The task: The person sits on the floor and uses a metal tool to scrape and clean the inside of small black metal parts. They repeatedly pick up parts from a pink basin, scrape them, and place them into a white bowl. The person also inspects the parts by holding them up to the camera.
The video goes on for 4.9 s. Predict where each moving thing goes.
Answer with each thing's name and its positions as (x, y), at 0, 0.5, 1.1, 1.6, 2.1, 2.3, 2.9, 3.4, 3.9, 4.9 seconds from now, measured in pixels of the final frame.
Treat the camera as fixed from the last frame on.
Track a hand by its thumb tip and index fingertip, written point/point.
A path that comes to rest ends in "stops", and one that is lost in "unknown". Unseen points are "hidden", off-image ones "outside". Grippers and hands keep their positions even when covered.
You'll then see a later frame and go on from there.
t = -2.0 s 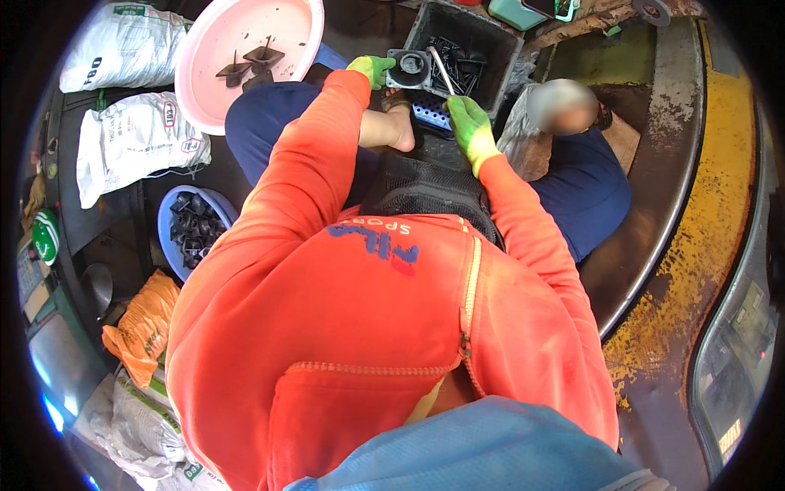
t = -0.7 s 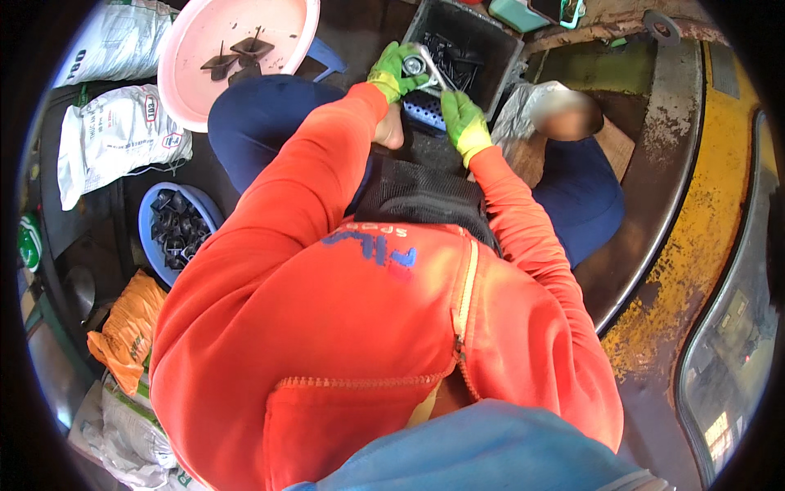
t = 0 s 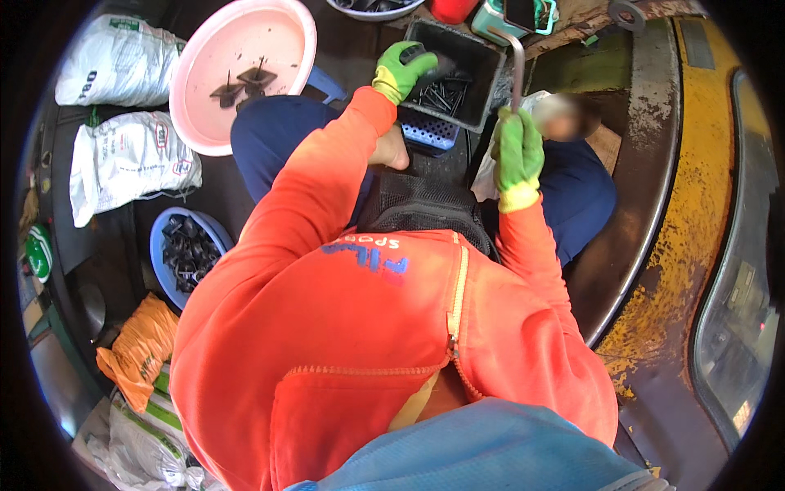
bent metal scraping rod: (518, 76) (490, 120) (586, 143) (532, 125) (517, 138) (621, 180) (538, 133) (510, 133) (519, 143) (586, 168)
black square horn-shaped part: (426, 63) (465, 86) (470, 91) (479, 95) (469, 104) (473, 98) (474, 105) (493, 105) (487, 108) (488, 112)
left hand: (428, 59)/(420, 45) (486, 96)/(487, 74) (495, 107)/(502, 78) (465, 72)/(490, 70) (477, 90)/(490, 77) (488, 103)/(496, 78) (494, 100)/(504, 80) (489, 87)/(509, 83) (510, 121)/(523, 94) (506, 128)/(524, 98)
right hand: (499, 120)/(495, 110) (511, 174)/(519, 145) (545, 196)/(563, 171) (534, 192)/(547, 164) (530, 194)/(546, 167) (552, 210)/(573, 185) (539, 199)/(551, 171) (521, 189)/(523, 163) (531, 196)/(538, 169) (546, 215)/(563, 189)

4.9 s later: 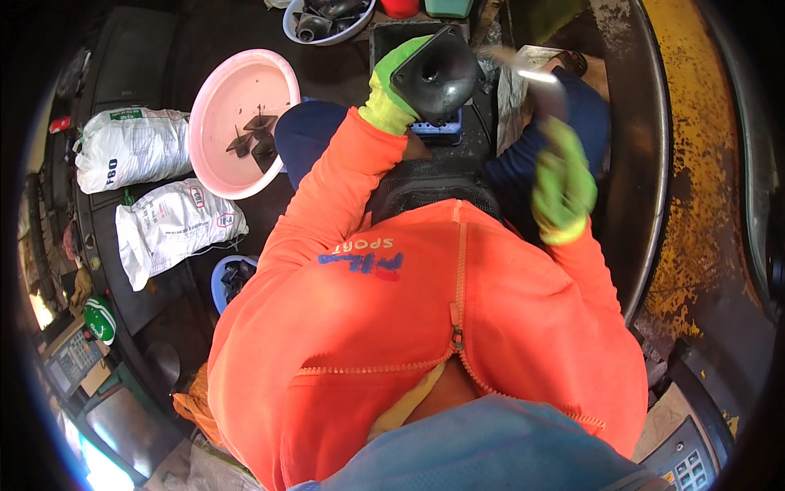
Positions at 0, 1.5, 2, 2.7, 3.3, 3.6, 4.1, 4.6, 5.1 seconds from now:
bent metal scraping rod: (543, 83) (470, 95) (477, 82) (478, 91) (475, 86) (545, 70) (459, 99) outside outside
black square horn-shaped part: (435, 76) (428, 74) (430, 75) (442, 80) (438, 66) (428, 65) (440, 79) (307, 23) (323, 35)
left hand: (461, 84)/(459, 49) (435, 45)/(447, 36) (426, 45)/(448, 33) (455, 63)/(459, 45) (470, 72)/(468, 49) (445, 60)/(445, 43) (456, 76)/(453, 53) (307, 26)/(294, 25) (314, 5)/(301, 1)
right hand: (527, 147)/(528, 114) (507, 141)/(506, 114) (510, 141)/(505, 113) (514, 142)/(509, 116) (506, 134)/(504, 106) (535, 140)/(536, 106) (489, 140)/(485, 118) (519, 20)/(505, 16) (532, 18)/(516, 16)

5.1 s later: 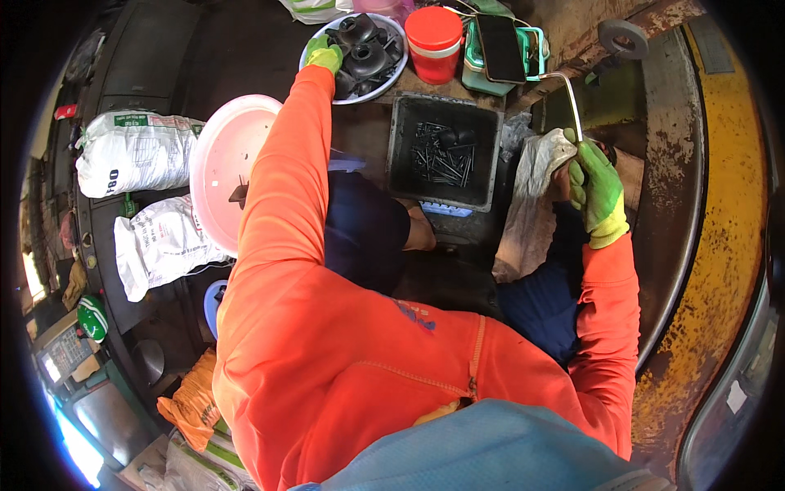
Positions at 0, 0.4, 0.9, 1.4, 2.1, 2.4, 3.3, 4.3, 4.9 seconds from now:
bent metal scraping rod: (572, 98) hidden hidden hidden (630, 161) (624, 133) (447, 149) (462, 138) (418, 174)
left hand: (339, 44)/(325, 34) (395, 51)/(385, 45) (573, 321)/(577, 313) (572, 244)/(571, 234) (448, 167)/(446, 155) (458, 153)/(456, 144) (424, 174)/(409, 140) (418, 173)/(404, 143) (420, 172)/(402, 144)
right hand: (583, 146)/(565, 133) (595, 117)/(578, 109) (576, 99)/(572, 104) (582, 97)/(579, 109) (642, 160)/(622, 149) (623, 161)/(605, 161) (451, 176)/(453, 172) (447, 197)/(445, 193) (432, 198)/(438, 196)

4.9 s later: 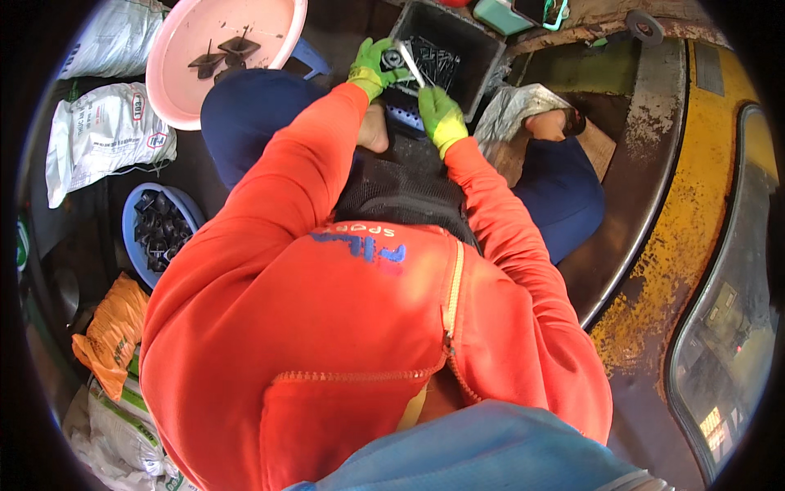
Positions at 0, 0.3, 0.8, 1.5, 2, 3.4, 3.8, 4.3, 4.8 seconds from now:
bent metal scraping rod: (413, 68) (516, 45) (482, 103) (489, 136) (511, 123) (485, 129) (511, 129) (544, 123) (499, 128)
black square horn-shaped part: (395, 59) (416, 39) (452, 63) (481, 111) (469, 88) (486, 106) (491, 96) (483, 90) (486, 100)
left hand: (404, 75)/(394, 46) (427, 50)/(415, 27) (468, 67)/(473, 45) (494, 115)/(508, 82) (497, 106)/(507, 83) (510, 118)/(521, 95) (515, 126)/(526, 104) (520, 115)/(528, 92) (512, 121)/(525, 105)
right hand: (422, 91)/(424, 95) (506, 101)/(499, 88) (501, 156)/(508, 131) (500, 185)/(502, 159) (510, 188)/(503, 165) (489, 187)/(485, 165) (518, 182)/(516, 159) (534, 199)/(535, 171) (505, 187)/(497, 165)

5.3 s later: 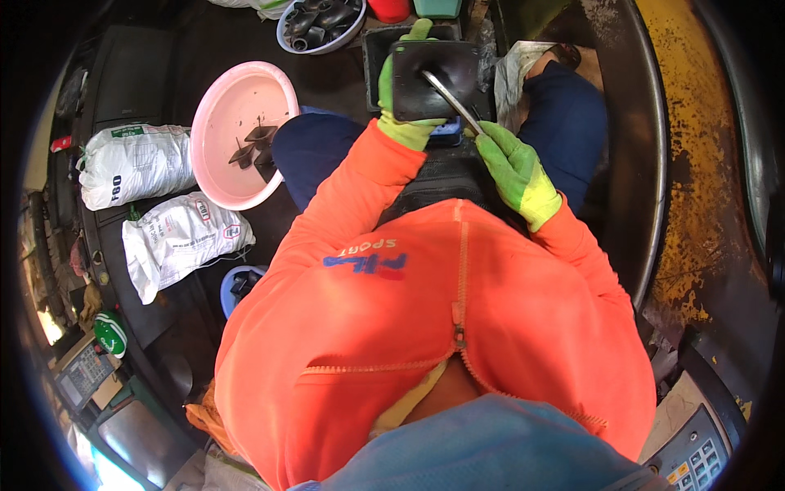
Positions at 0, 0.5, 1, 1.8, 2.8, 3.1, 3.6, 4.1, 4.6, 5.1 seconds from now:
bent metal scraping rod: (451, 101) (566, 73) (463, 104) (457, 98) (503, 15) (484, 45) (476, 48) (473, 45) outside outside
black square horn-shaped part: (434, 80) (414, 71) (437, 87) (433, 78) (353, 9) outside outside outside hidden hidden
left hand: (386, 44)/(422, 31) (456, 69)/(443, 42) (468, 93)/(456, 47) (453, 84)/(447, 48) (356, 31)/(371, 24) (297, 14)/(296, 20) (351, 6)/outside (374, 34)/(376, 24) (412, 36)/(420, 28) (396, 84)/(401, 89)
right hand: (483, 144)/(472, 134) (539, 150)/(532, 123) (494, 144)/(488, 119) (491, 138)/(483, 124) (520, 66)/(495, 65) (504, 79)/(485, 85) (498, 85)/(480, 92) (490, 81)/(475, 82) (521, 2)/outside outside

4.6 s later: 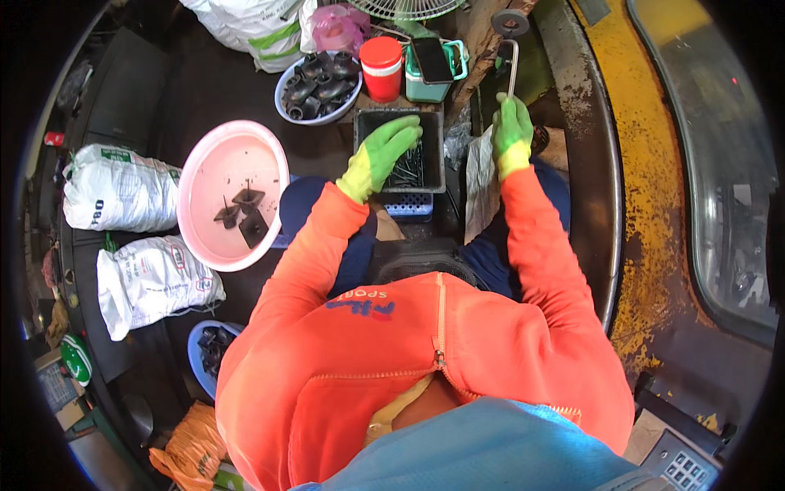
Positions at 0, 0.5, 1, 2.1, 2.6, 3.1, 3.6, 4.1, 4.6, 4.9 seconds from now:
bent metal scraping rod: (514, 68) (504, 56) (505, 54) (505, 54) (505, 54) (505, 54) hidden hidden hidden hidden
black horn-shaped part with stem: hidden hidden hidden hidden hidden hidden hidden (281, 125) (227, 232) (230, 239)
yellow sliding machine door with window: (697, 184) (697, 184) (697, 184) (672, 41) (671, 19) (671, 19) (671, 19) outside (667, 3) (680, 16)
left hand: (410, 134)/(415, 122) (382, 168)/(386, 173) (402, 176)/(401, 185) (402, 178)/(396, 192) (357, 164)/(355, 182) (397, 145)/(402, 151) (551, 115)/(558, 107) (293, 167)/(284, 142) (238, 240)/(237, 238) (232, 235)/(230, 228)
right hand: (507, 100)/(498, 96) (478, 76)/(485, 71) (594, 126)/(600, 104) (737, 144)/(724, 143) unknown

